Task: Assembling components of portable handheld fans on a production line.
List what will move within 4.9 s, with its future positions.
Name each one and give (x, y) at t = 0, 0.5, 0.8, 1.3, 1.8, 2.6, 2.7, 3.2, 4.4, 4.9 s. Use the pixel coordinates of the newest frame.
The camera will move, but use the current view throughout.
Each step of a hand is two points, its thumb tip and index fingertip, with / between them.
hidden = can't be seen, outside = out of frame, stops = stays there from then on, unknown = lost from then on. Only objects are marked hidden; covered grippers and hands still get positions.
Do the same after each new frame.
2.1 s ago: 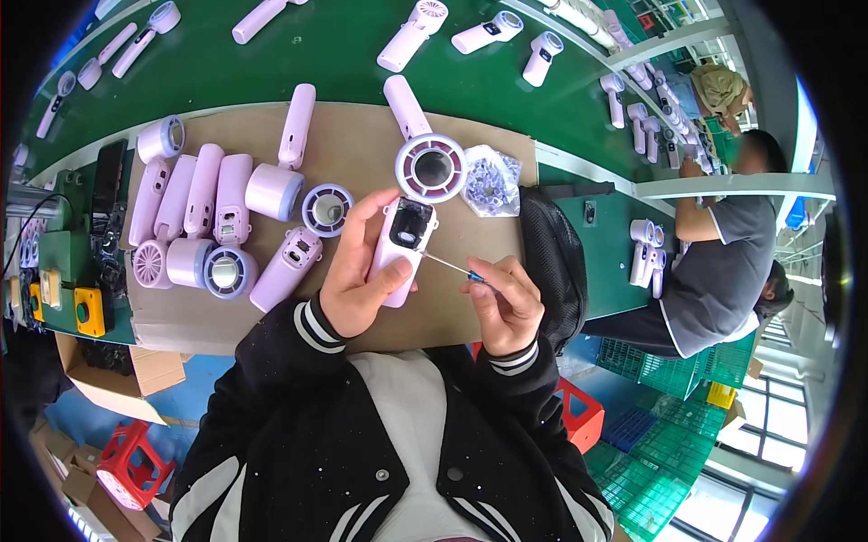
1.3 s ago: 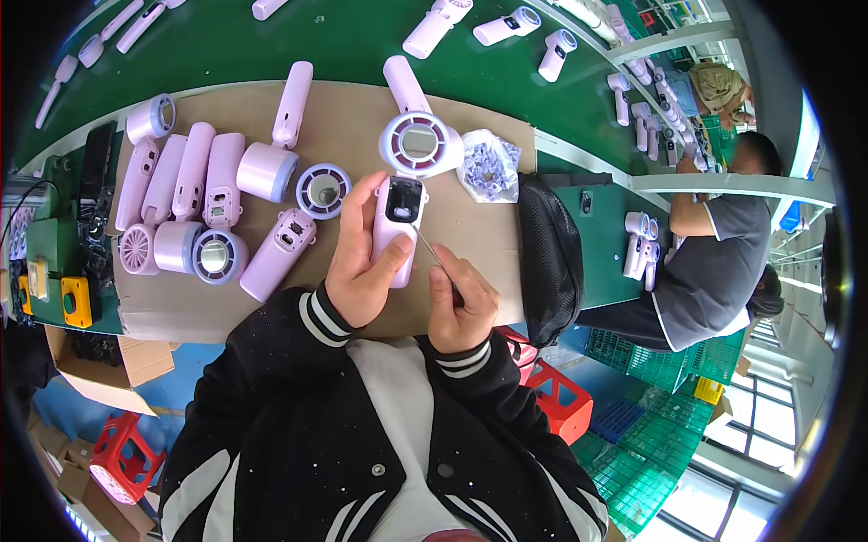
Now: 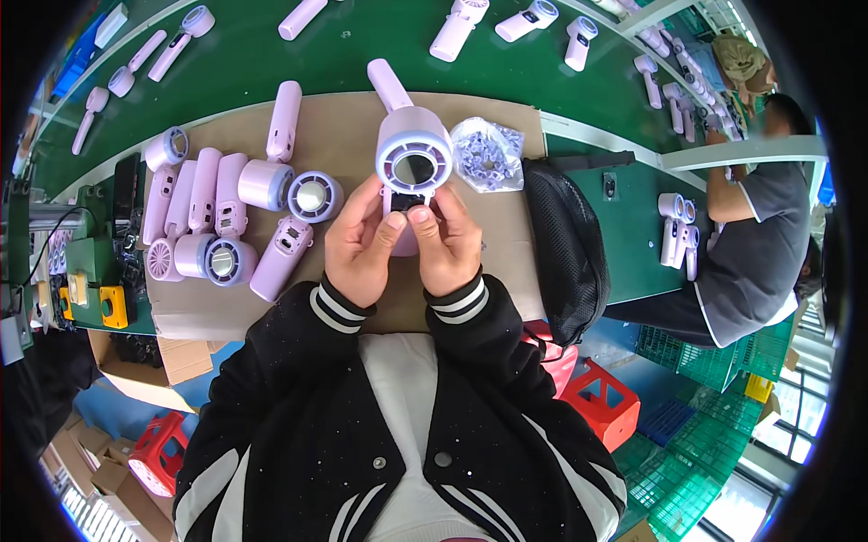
lilac handheld fan: (411, 179) (432, 120) (380, 30) (355, 12) (281, 17) (292, 4) stops
small blue-handled screwdriver: hidden hidden hidden (434, 200) (460, 226) (641, 217) stops
lilac handheld fan: (389, 87) (389, 87) (389, 87) (389, 87) (389, 87) (406, 125) (408, 118) (407, 199) (386, 226) (386, 226)
left hand: (399, 223)/(389, 173) (409, 179)/(401, 124) (364, 97)/(365, 58) (348, 30)/(352, 23) (264, 24)/(253, 12) (392, 105)/(430, 85) (366, 105)/(407, 86) (419, 242)/(393, 189) (101, 229)/(97, 211) (361, 240)/(369, 204)
right hand: (412, 211)/(414, 184) (426, 163)/(418, 127) (402, 89)/(386, 60) (431, 105)/(429, 78) (488, 244)/(491, 225) (562, 166)/(557, 150) (489, 162)/(486, 154) (486, 160)/(478, 154) (399, 241)/(387, 233) (403, 228)/(403, 216)

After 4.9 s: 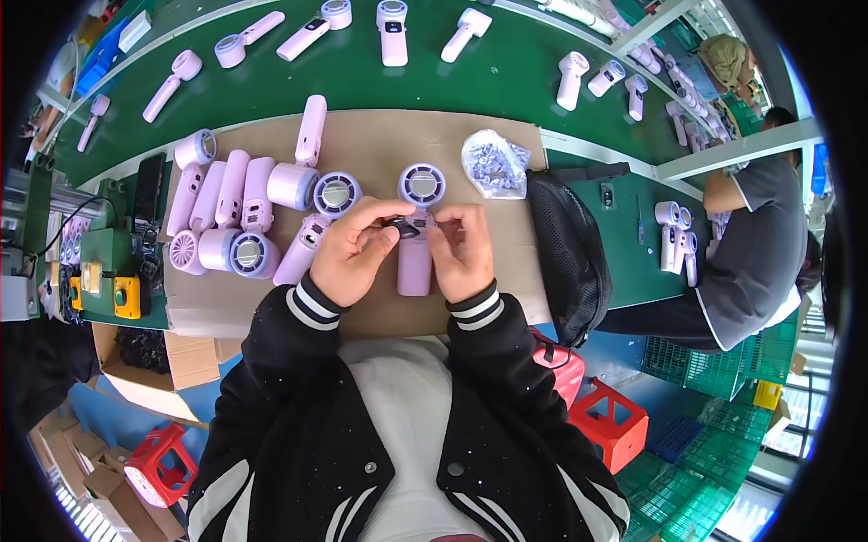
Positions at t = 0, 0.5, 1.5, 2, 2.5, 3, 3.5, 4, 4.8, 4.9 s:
lilac handheld fan: (418, 228) (422, 226) (433, 225) (440, 220) (457, 212) (468, 113) (483, 122) (489, 94) (306, 28) (306, 13)
small black display cover: (404, 226) (433, 226) (434, 225) (439, 220) (455, 227) hidden hidden hidden (307, 40) (304, 27)
left hand: (396, 239)/(406, 206) (406, 236)/(409, 211) (414, 222)/(413, 204) (422, 232)/(423, 205) (436, 239)/(437, 206) (440, 158)/(436, 126) (488, 203)/(477, 114) (495, 195)/(480, 89) (296, 51)/(299, 36) (291, 40)/(296, 22)
right hand: (432, 234)/(433, 222) (440, 233)/(442, 234) (449, 230)/(448, 230) (437, 240)/(443, 214) (451, 240)/(458, 208) (460, 165)/(468, 119) (471, 188)/(473, 136) (467, 177)/(462, 134) (519, 172)/(517, 149) (535, 189)/(533, 169)

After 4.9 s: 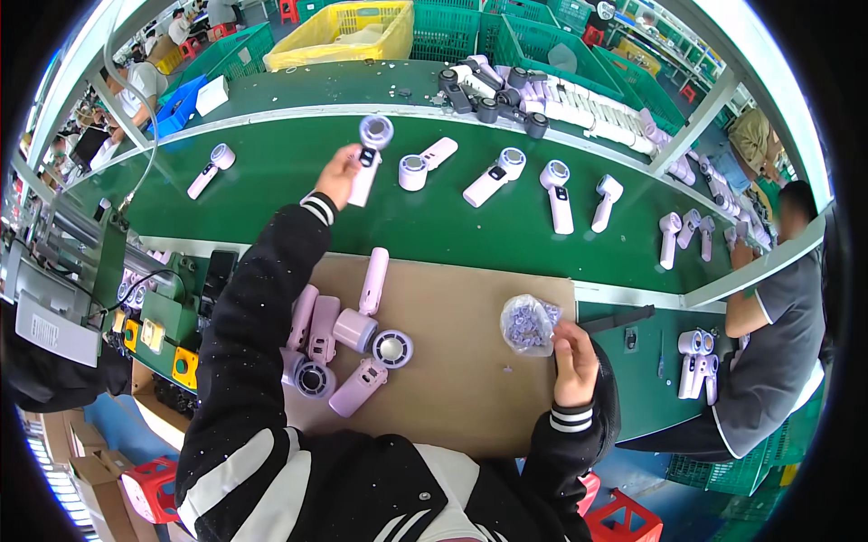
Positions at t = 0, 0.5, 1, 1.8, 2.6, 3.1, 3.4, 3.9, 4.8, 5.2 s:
lilac handheld fan: (369, 159) (439, 223) stops
lilac handheld fan: (426, 163) (426, 163) (452, 282) (448, 366) (448, 366) (448, 366) (449, 362) (448, 361) (455, 359) (455, 364)
small black display cover: (368, 157) (393, 179) (440, 220) stops
small black display cover: hidden hidden hidden hidden hidden (367, 442) (424, 413) (446, 396) (470, 399) (483, 408)
left hand: (355, 167)/(360, 149) (401, 147)/(389, 136) (408, 241)/(441, 229) (397, 370)/(405, 345) (215, 324)/(214, 307) (378, 391)/(391, 371) (421, 380)/(427, 367) (427, 365)/(431, 354) (447, 374)/(450, 345) (443, 384)/(445, 347)
right hand: (558, 346)/(558, 327) (533, 342)/(531, 331) (536, 331)/(536, 326) (484, 348)/(477, 343) (458, 363)/(455, 358) (454, 371)/(452, 364) (452, 369)/(455, 355) (460, 366)/(460, 367) (461, 367)/(467, 343) (458, 381)/(461, 348)

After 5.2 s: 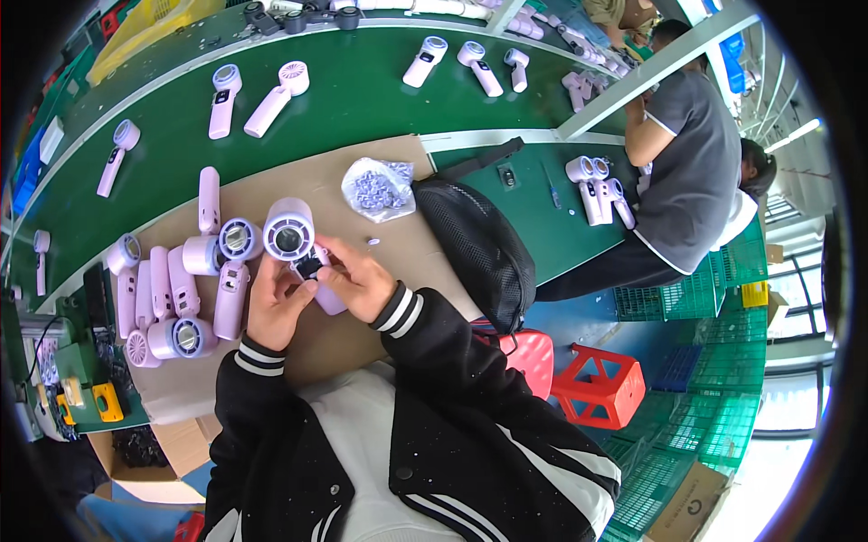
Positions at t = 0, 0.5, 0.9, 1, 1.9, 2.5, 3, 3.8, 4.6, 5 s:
lilac handheld fan: (305, 255) (308, 241) (235, 176) (227, 166) (260, 189) (231, 166) (202, 130) (234, 100) stops
lilac handheld fan: (206, 228) (206, 228) (206, 228) (206, 228) (206, 228) (206, 228) (207, 232) (209, 240) (313, 275) (313, 275)
small black display cover: (308, 264) (282, 265) hidden hidden hidden hidden (190, 126) (231, 96) stops
left hand: (313, 286)/(299, 247) (320, 278)/(309, 245) (264, 224)/(250, 187) (258, 214)/(244, 172) (330, 243)/(305, 166) (287, 222)/(266, 172) (222, 201)/(200, 170) (201, 261)/(170, 219) (260, 244)/(252, 206) (176, 317)/(159, 300)
right hand: (326, 276)/(314, 240) (330, 267)/(318, 243) (274, 219)/(267, 179) (268, 210)/(265, 167) (320, 237)/(308, 216) (289, 191)/(277, 167) (264, 148)/(261, 158) (382, 199)/(376, 184) (383, 178)/(393, 181) (382, 205)/(375, 205)

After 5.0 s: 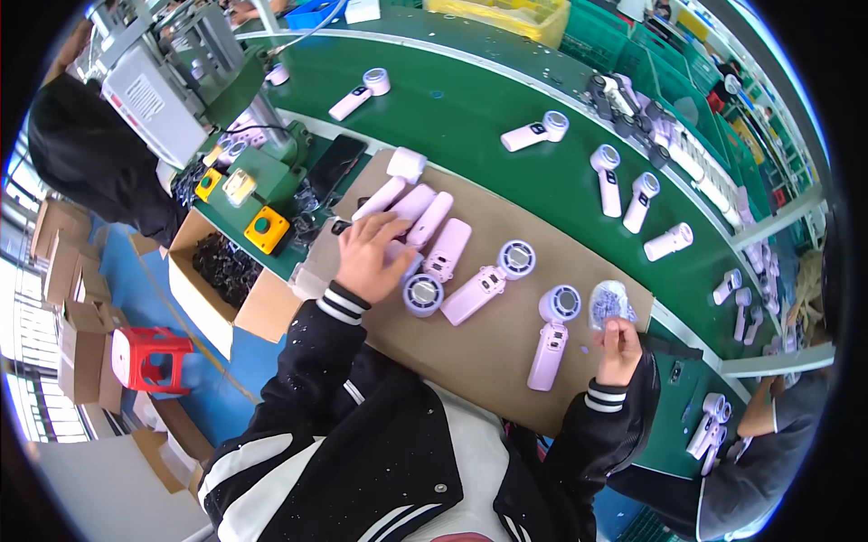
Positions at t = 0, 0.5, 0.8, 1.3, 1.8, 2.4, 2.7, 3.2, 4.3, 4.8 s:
lilac handheld fan: (552, 336) (552, 336) (552, 336) (552, 336) (538, 330) (538, 331) (534, 330) (533, 328) (554, 322) (572, 312)
small black display cover: hidden hidden hidden hidden hidden hidden (342, 183) (513, 295) (558, 322) (575, 323)
left hand: (408, 252)/(407, 227) (332, 206)/(349, 186) (351, 216)/(360, 202) (347, 215)/(362, 193) (352, 211)/(368, 187) (366, 209)/(371, 202) (336, 188)/(342, 183) (503, 305)/(523, 284) (545, 325)/(541, 312) (555, 332)/(568, 303)
right hand: (610, 327)/(604, 322) (569, 350)/(566, 340) (554, 352)/(552, 344) (548, 344)/(552, 332) (534, 346)/(546, 324) (538, 345)/(552, 322) (532, 346)/(546, 323) (539, 346)/(556, 327) (553, 340)/(560, 317) (572, 342)/(584, 316)

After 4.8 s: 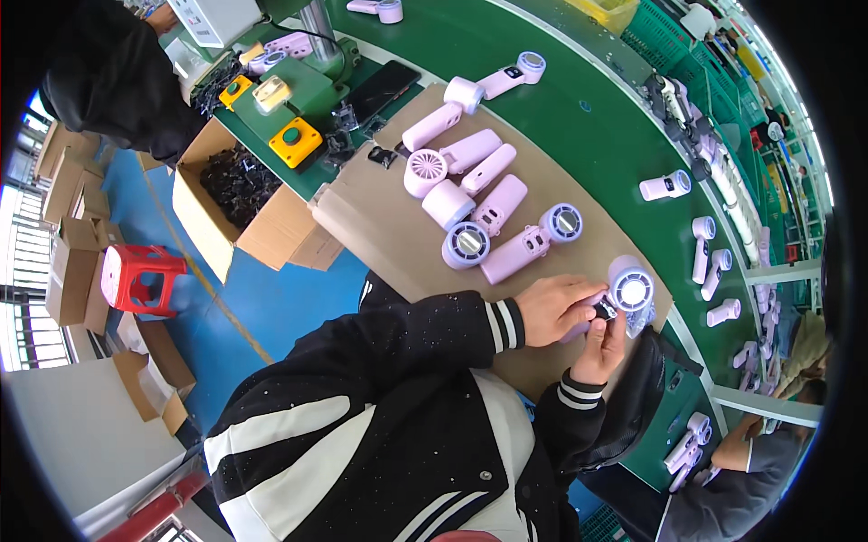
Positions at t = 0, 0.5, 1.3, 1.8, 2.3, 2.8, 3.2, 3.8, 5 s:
lilac handheld fan: (610, 298) (610, 295) (653, 174) (643, 138) stops
lilac handheld fan: (376, 9) (376, 9) (376, 9) (376, 9) (454, 12) (572, 291) stops
small black display cover: (605, 310) (602, 303) (646, 173) hidden hidden hidden hidden hidden hidden
left hand: (587, 314)/(605, 288) (582, 311)/(600, 284) (648, 166)/(638, 165) (524, 41)/(537, 27) (419, 23)/(442, 7) (596, 281)/(582, 250) (554, 170)/(541, 150) (365, 134)/(371, 123) (564, 294)/(581, 283)
right hand: (595, 328)/(611, 306) (596, 319)/(613, 293) (646, 263)/(663, 250) (617, 320)/(619, 316) (611, 316)/(615, 312) (605, 304)/(614, 304) (617, 311)/(621, 306) (615, 320)/(622, 310) (639, 316)/(639, 312)

